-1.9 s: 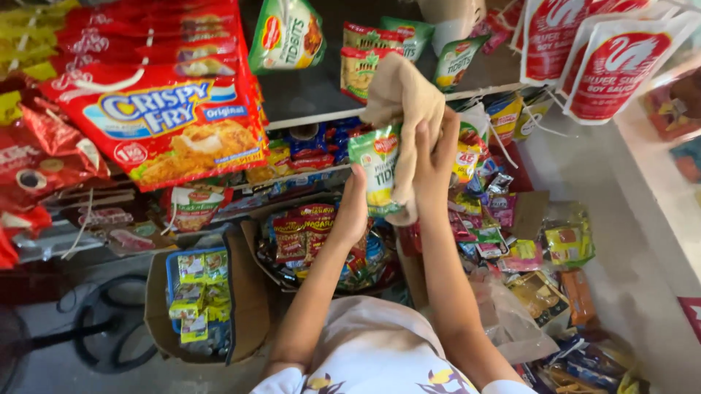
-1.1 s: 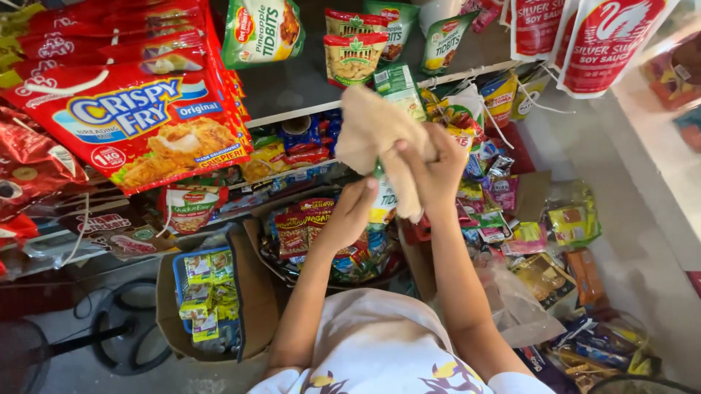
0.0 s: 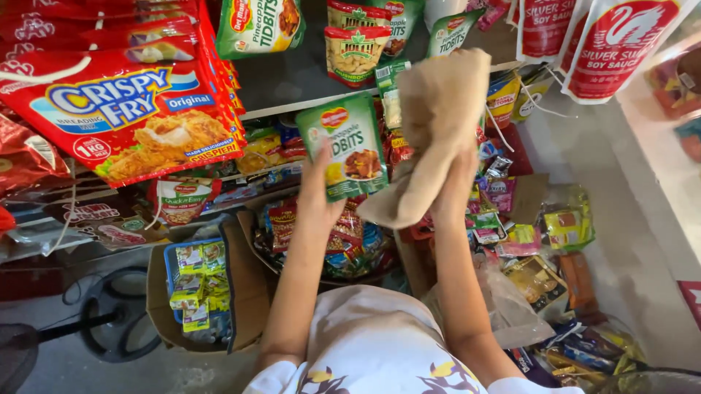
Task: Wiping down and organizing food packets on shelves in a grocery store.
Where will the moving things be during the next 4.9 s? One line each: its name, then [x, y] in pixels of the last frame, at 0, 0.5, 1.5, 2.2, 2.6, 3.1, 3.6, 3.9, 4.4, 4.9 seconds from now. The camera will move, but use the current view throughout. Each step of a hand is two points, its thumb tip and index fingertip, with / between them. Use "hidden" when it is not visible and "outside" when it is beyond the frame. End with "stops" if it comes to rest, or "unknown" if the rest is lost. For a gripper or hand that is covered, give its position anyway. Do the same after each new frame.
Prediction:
beige wiping cloth: [436, 131] [379, 159] [362, 179] [375, 174] [402, 180] [378, 165] [393, 175] [383, 157] [396, 218] [409, 155]
green pineapple tidbits pouch: [344, 148] [342, 162] [336, 142] [332, 140] [353, 143] [348, 135] [328, 133] [368, 143] [375, 162] [374, 158]
left hand: [318, 146]/[335, 131] [363, 171]/[355, 150] [340, 137]/[352, 136] [338, 137]/[342, 132] [381, 175]/[368, 146] [341, 152]/[366, 141] [300, 141]/[335, 124] [346, 163]/[358, 128] [354, 153]/[352, 136] [342, 154]/[356, 127]
right hand: [448, 146]/[445, 131] [386, 143]/[382, 135] [368, 200]/[356, 179] [383, 190]/[363, 179] [401, 159]/[413, 129] [377, 186]/[383, 144] [397, 204]/[383, 197] [389, 171]/[404, 135] [408, 156]/[403, 147] [406, 180]/[400, 144]

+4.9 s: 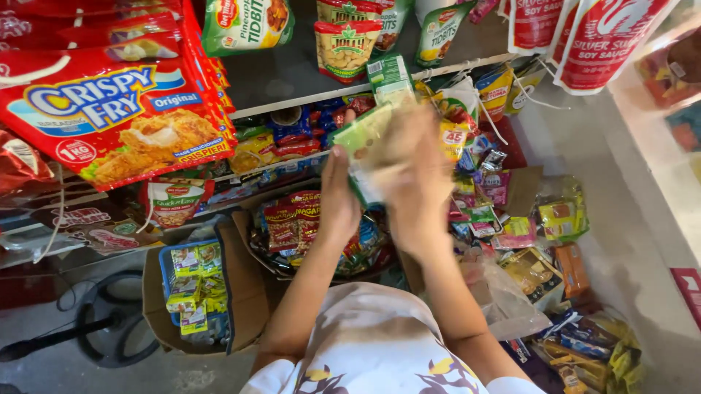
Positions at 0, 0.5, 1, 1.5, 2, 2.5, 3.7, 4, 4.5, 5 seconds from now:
beige wiping cloth: [403, 148] [372, 133] [383, 128] [359, 146] [386, 190] [392, 168] [430, 154] [391, 139] [426, 164] [337, 152]
green pineapple tidbits pouch: [368, 151] [364, 182] [365, 184] [362, 151] [347, 150] [352, 153] [339, 149] [372, 156] [375, 192] [346, 194]
left hand: [336, 147]/[350, 120] [340, 166]/[363, 155] [340, 166]/[362, 156] [332, 139]/[342, 109] [299, 134]/[320, 99] [307, 133]/[337, 101] [302, 151]/[310, 113] [369, 200]/[367, 135] [355, 161]/[370, 142] [324, 157]/[338, 138]
right hand: [400, 173]/[394, 137] [379, 155]/[378, 124] [386, 149]/[385, 129] [390, 156]/[385, 129] [400, 165]/[394, 144] [397, 157]/[406, 135] [433, 158]/[425, 166] [375, 177]/[384, 136] [405, 159]/[416, 146] [349, 184]/[332, 148]

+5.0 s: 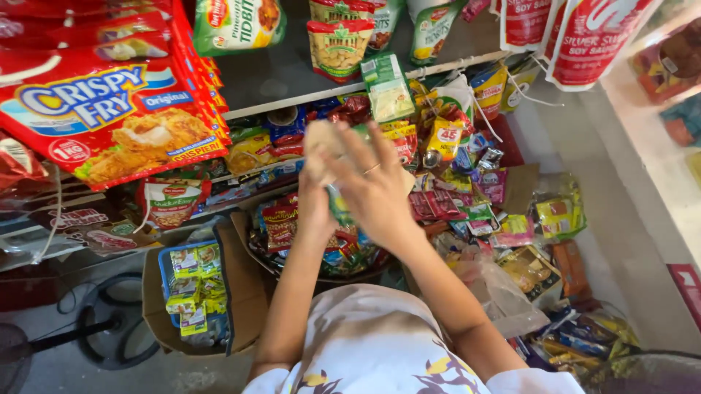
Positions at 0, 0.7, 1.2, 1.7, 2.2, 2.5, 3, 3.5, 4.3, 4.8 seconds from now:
beige wiping cloth: [334, 148] [381, 165] [391, 88] [419, 139] [419, 139] [419, 139] [419, 139] [419, 139] [405, 107] [432, 104]
green pineapple tidbits pouch: [343, 192] [338, 145] [354, 148] [267, 105] [246, 54] [253, 61] [254, 24] [266, 13] [258, 20] [258, 20]
green pineapple tidbits pouch: [387, 86] [387, 86] [387, 86] [387, 86] [387, 86] [387, 86] [387, 86] [387, 86] [387, 86] [418, 68]
left hand: [322, 155]/[335, 137] [290, 123]/[317, 96] [309, 123]/[328, 135] [155, 113]/[197, 85] [87, 70]/[136, 36] [111, 83]/[127, 32] [288, 90]/[233, 28] [288, 71]/[232, 10] [377, 107]/[375, 91] [393, 94]/[384, 102]
right hand: [346, 181]/[329, 145] [396, 183]/[382, 168] [396, 114]/[394, 111] [270, 12]/[273, 20] outside outside outside outside [410, 113]/[422, 76] [424, 91]/[440, 72]

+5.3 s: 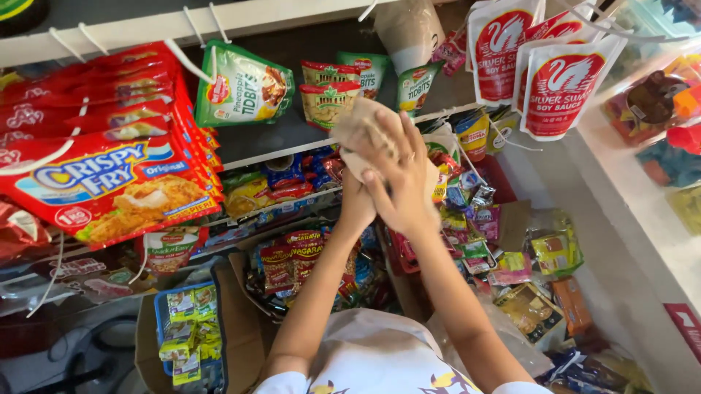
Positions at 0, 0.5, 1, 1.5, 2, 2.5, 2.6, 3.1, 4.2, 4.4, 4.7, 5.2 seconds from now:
beige wiping cloth: [367, 137] [457, 145] [378, 194] [359, 188] [351, 171] [329, 222] [352, 211] [394, 184] [315, 181] [318, 212] [387, 196] [347, 160]
green pineapple tidbits pouch: [379, 167] [389, 202] [365, 238] [357, 242] [348, 222] [328, 181] [323, 184] [358, 217] [307, 166] [318, 169] [314, 177] [333, 194]
left hand: [374, 160]/[377, 145] [368, 195]/[368, 202] [354, 216]/[355, 220] [348, 222]/[353, 207] [327, 197]/[330, 196] [302, 185]/[312, 181] [307, 187]/[319, 188] [345, 205]/[342, 218] [308, 187]/[321, 168] [290, 189]/[312, 178] [277, 182]/[303, 167] [302, 185]/[322, 174]
right hand: [392, 155]/[399, 124] [469, 152]/[462, 138] [373, 183]/[392, 191] [350, 183]/[365, 174] [382, 188]/[388, 177] [337, 237]/[340, 220] [359, 217]/[366, 208] [378, 181]/[393, 171] [323, 210]/[318, 186] [321, 237]/[316, 227] [402, 194]/[399, 200] [352, 182]/[349, 172]

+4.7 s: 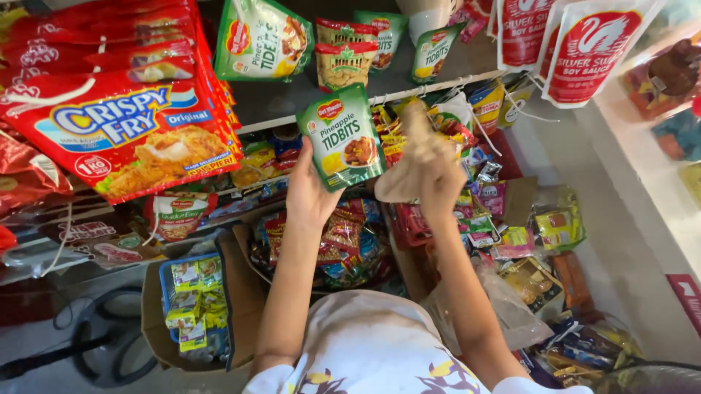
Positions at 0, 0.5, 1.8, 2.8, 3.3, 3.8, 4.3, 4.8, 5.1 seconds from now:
beige wiping cloth: [414, 159] [384, 115] [389, 122] [371, 177] [365, 227] [393, 164] [350, 183] [351, 186] [432, 155]
green pineapple tidbits pouch: [342, 138] [359, 157] [374, 173] [362, 155] [366, 167] [327, 178] [330, 178] [322, 147] [349, 162]
left hand: [304, 142]/[330, 128] [328, 147]/[347, 137] [360, 175]/[376, 167] [336, 177]/[351, 142] [350, 168]/[327, 132] [288, 163]/[313, 136] [292, 161]/[317, 131] [274, 141]/[300, 108] [305, 146]/[333, 122]
right hand: [428, 158]/[425, 165] [382, 141]/[380, 131] [402, 121]/[395, 109] [355, 172]/[366, 135] [390, 145]/[385, 142] [403, 156]/[405, 147] [339, 145]/[331, 105] [348, 211]/[342, 202] [445, 153]/[444, 139]

